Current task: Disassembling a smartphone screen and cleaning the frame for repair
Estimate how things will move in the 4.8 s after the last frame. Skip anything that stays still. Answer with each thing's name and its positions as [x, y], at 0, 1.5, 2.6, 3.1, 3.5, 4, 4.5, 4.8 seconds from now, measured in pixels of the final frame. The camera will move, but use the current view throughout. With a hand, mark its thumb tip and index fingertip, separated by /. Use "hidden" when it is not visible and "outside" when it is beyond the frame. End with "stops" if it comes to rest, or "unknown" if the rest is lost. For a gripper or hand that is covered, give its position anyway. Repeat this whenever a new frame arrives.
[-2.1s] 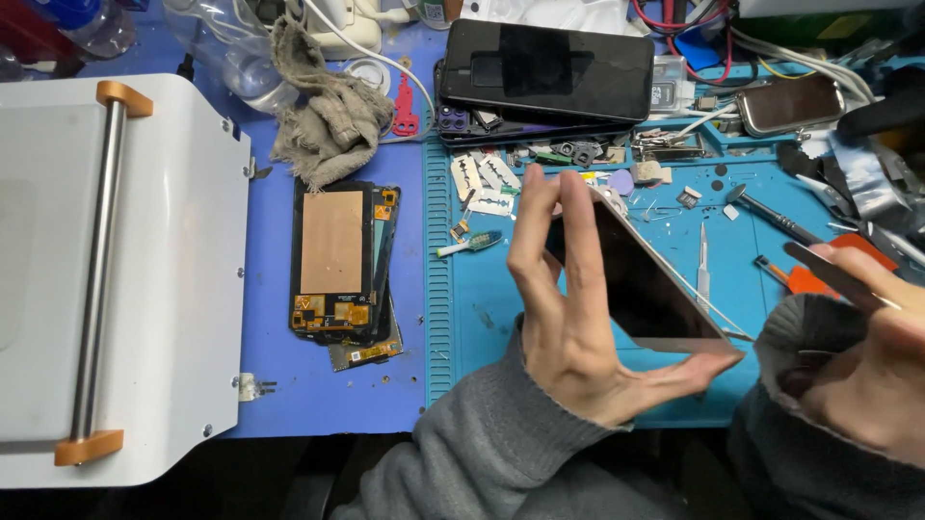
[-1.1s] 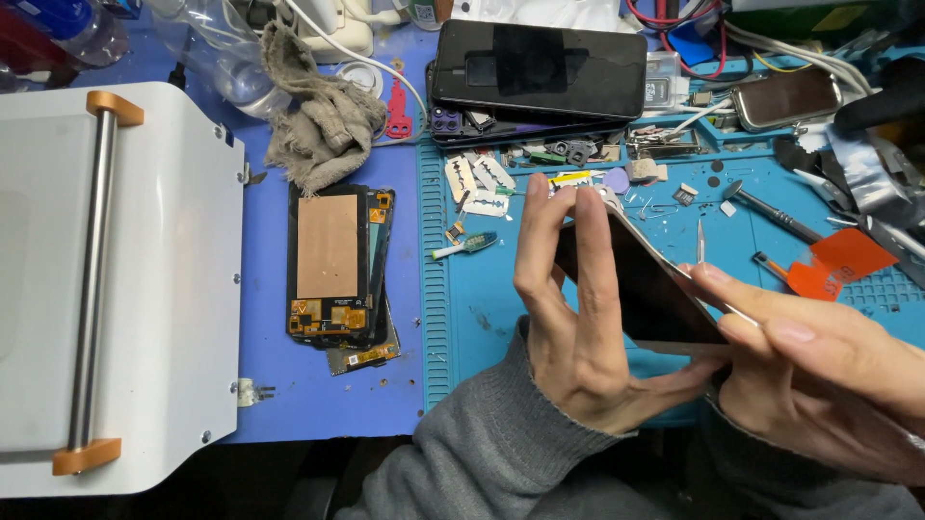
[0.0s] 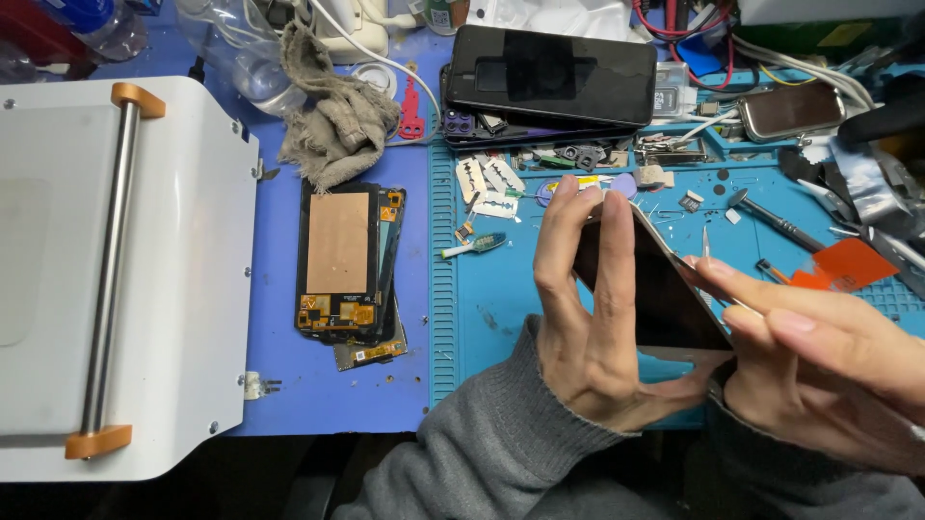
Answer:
white-framed cracked phone screen: [650, 289] [661, 291] [646, 291] [646, 292] [650, 292] [649, 286] [638, 323] [631, 321]
metal spatula pry tool: [788, 329] [783, 309] [778, 326] [779, 326] [770, 328] [822, 296] [806, 292] [801, 296]
left hand: [725, 343]/[613, 213] [750, 357]/[633, 207] [731, 351]/[600, 213] [730, 350]/[602, 214] [725, 355]/[609, 212] [677, 312]/[563, 201] [640, 289]/[587, 225] [618, 282]/[575, 226]
right hand: [784, 347]/[721, 274] [788, 317]/[707, 267] [767, 297]/[735, 269] [761, 301]/[745, 269] [737, 317]/[702, 266] [783, 254]/[752, 257] [742, 256]/[716, 285] [760, 266]/[749, 292]

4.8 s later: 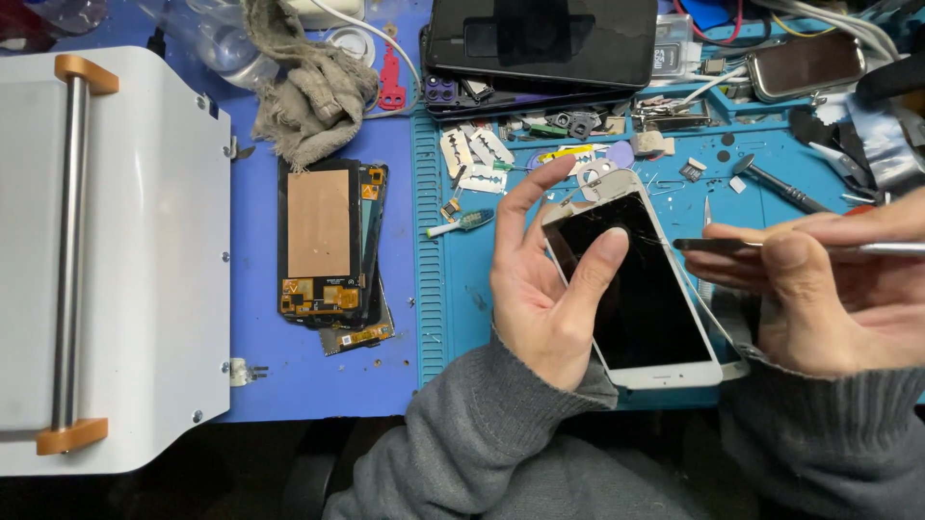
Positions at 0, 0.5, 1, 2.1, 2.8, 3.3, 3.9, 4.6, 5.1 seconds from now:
white-framed cracked phone screen: [632, 280] [621, 268] [629, 270] [622, 281] [617, 279] [634, 282] [640, 280] [646, 297] [629, 291]
metal spatula pry tool: [831, 248] [810, 289] [812, 277] [799, 298] [759, 371] [757, 316] [755, 270] [775, 280] [836, 306]
left hand: [619, 235]/[571, 169] [611, 231]/[562, 167] [612, 235]/[579, 179] [608, 237]/[575, 183] [609, 240]/[553, 173] [625, 247]/[558, 171] [638, 257]/[569, 181] [630, 254]/[597, 200] [631, 259]/[556, 182]
right hand: [788, 213]/[769, 243] [762, 241]/[743, 247] [764, 222]/[723, 230] [786, 306]/[795, 261] [719, 353]/[717, 306] [823, 228]/[784, 227] [699, 278]/[724, 285] [718, 301]/[772, 276] [843, 318]/[795, 304]

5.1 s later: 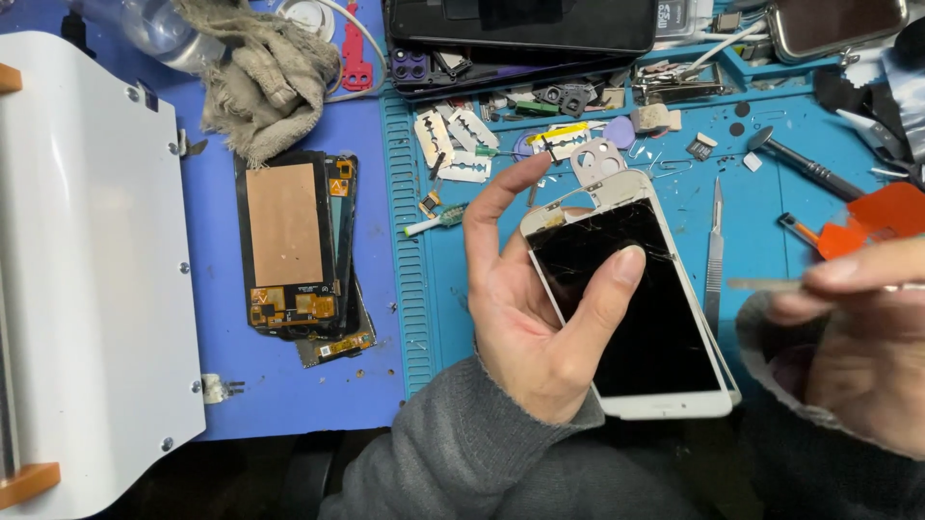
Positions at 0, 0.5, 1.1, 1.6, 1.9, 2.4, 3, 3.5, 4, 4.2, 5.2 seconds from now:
white-framed cracked phone screen: [627, 296] [625, 288] [616, 285] [604, 285] [608, 282] [619, 289] [623, 292] [623, 295] [597, 283] [590, 278] [583, 286]
metal spatula pry tool: [860, 287] [808, 286] [780, 295] [757, 301] [769, 302] [793, 302] [787, 298] [799, 299] [850, 324] [882, 288] [751, 280]
steel scalpel: [714, 272] [714, 272] [714, 272] [714, 272] [714, 272] [714, 272] [714, 272] [714, 272] [714, 272] [714, 272] [729, 327]
left hand: [631, 261]/[542, 164] [630, 255]/[577, 194] [625, 258]/[573, 215] [620, 253]/[554, 178] [619, 255]/[563, 191] [628, 266]/[580, 211] [632, 270]/[593, 214] [637, 275]/[592, 210] [588, 252]/[511, 181] [579, 249]/[523, 210] [583, 250]/[528, 207]
right hand: [868, 303]/[812, 283] [806, 269]/[822, 280] [790, 253]/[772, 292] [772, 270]/[804, 288] [775, 254]/[744, 274] [789, 280]/[746, 286] [795, 257]/[751, 282] [807, 272]/[761, 299] [860, 374]/[844, 328] [828, 317]/[866, 285] [741, 362]/[761, 339]

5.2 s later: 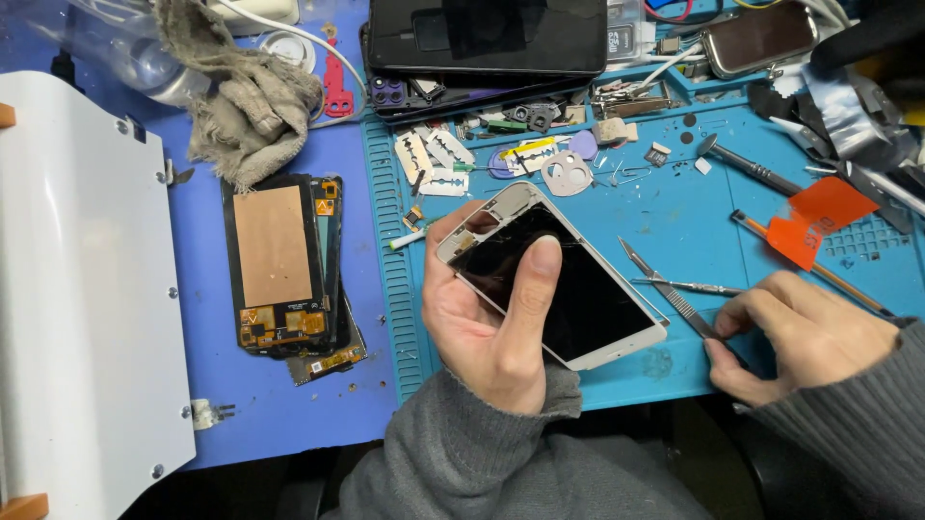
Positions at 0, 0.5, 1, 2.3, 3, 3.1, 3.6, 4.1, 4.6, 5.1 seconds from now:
white-framed cracked phone screen: [549, 280] [552, 284] [556, 300] [568, 289] [567, 295] [571, 297] [581, 303] [570, 302] stops
steel scalpel: [685, 311] [768, 305] [788, 270] [722, 322] [695, 313] [705, 315] [702, 309] [718, 338] [701, 336] [700, 324]
left hand: [545, 247]/[494, 212] [537, 247]/[489, 214] [543, 257]/[510, 210] [571, 255]/[532, 247] [578, 264]/[540, 270] [580, 268]/[542, 269] [588, 272]/[568, 268] [578, 276]/[546, 263] [578, 267]/[548, 267] [575, 267]/[547, 258]
right hand: [711, 350]/[727, 326] [818, 339]/[807, 329] [745, 246]/[722, 257] [690, 260]/[679, 261] [705, 298]/[709, 307] [712, 290]/[707, 307] [707, 287]/[739, 313] [742, 338]/[669, 283] [695, 298]/[692, 280] [690, 263]/[680, 312]

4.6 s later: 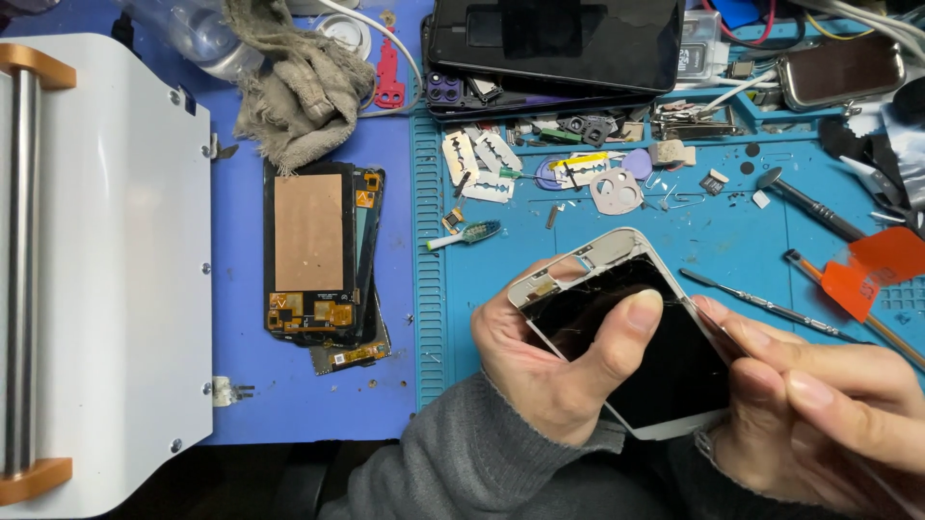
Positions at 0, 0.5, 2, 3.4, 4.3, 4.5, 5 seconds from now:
white-framed cracked phone screen: [627, 335] [630, 336] [639, 345] [646, 346] stops
steel scalpel: [795, 407] [805, 397] [816, 405] [821, 400] [829, 419] [829, 414] [828, 406]
left hand: [645, 303]/[608, 297] [643, 304]/[609, 287] [652, 316]/[617, 296] [661, 322]/[620, 286] [668, 324]/[619, 293] stops
right hand: [757, 346]/[755, 326] [760, 311]/[740, 359] [777, 325]/[798, 371] [783, 328]/[815, 371] [800, 332]/[843, 397] [799, 331]/[848, 391] [798, 326]/[837, 380]

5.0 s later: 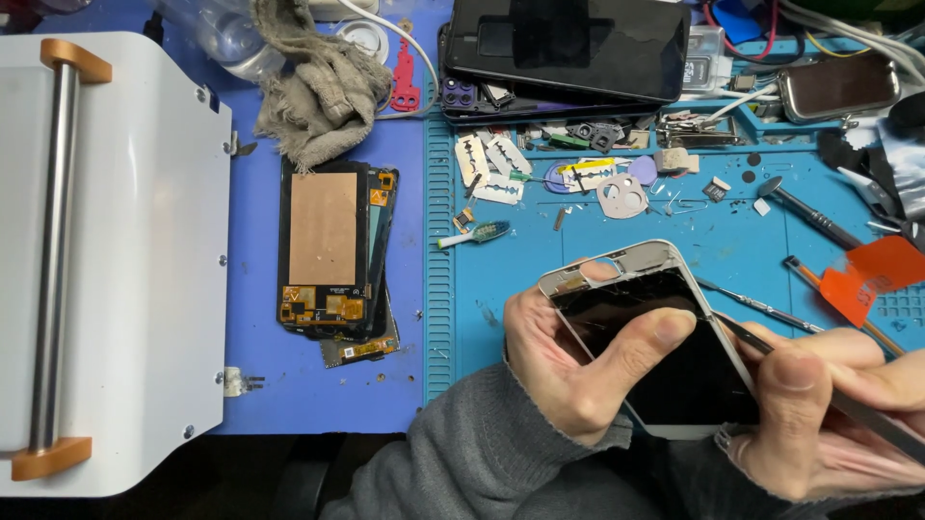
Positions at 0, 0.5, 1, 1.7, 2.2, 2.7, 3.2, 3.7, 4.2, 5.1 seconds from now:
white-framed cracked phone screen: [655, 341] [660, 344] [657, 342] [654, 324] [656, 334] [648, 318] [643, 316] [641, 315] [622, 316] [629, 332]
metal spatula pry tool: [775, 313] [775, 313] [775, 313] [775, 313] [775, 322] [889, 333] [844, 343] [832, 336] [800, 363] [824, 354]
steel scalpel: hidden hidden [876, 392] outside [707, 276] stops
left hand: [678, 320]/[630, 285] [684, 320]/[643, 293] [682, 317]/[662, 301] [647, 289]/[617, 250] [658, 285]/[643, 263] [655, 278]/[643, 264] [664, 282]/[641, 278] [660, 279]/[639, 280] [637, 277]/[622, 290] [649, 278]/[627, 276]
right hand: [800, 325]/[838, 378] [808, 335]/[859, 387] [812, 349]/[753, 361] [848, 375]/[868, 340] [813, 340]/[806, 304] [918, 335]/[828, 316] [824, 300]/[853, 323] [802, 291]/[794, 327] [776, 300]/[753, 330] [789, 302]/[753, 314]

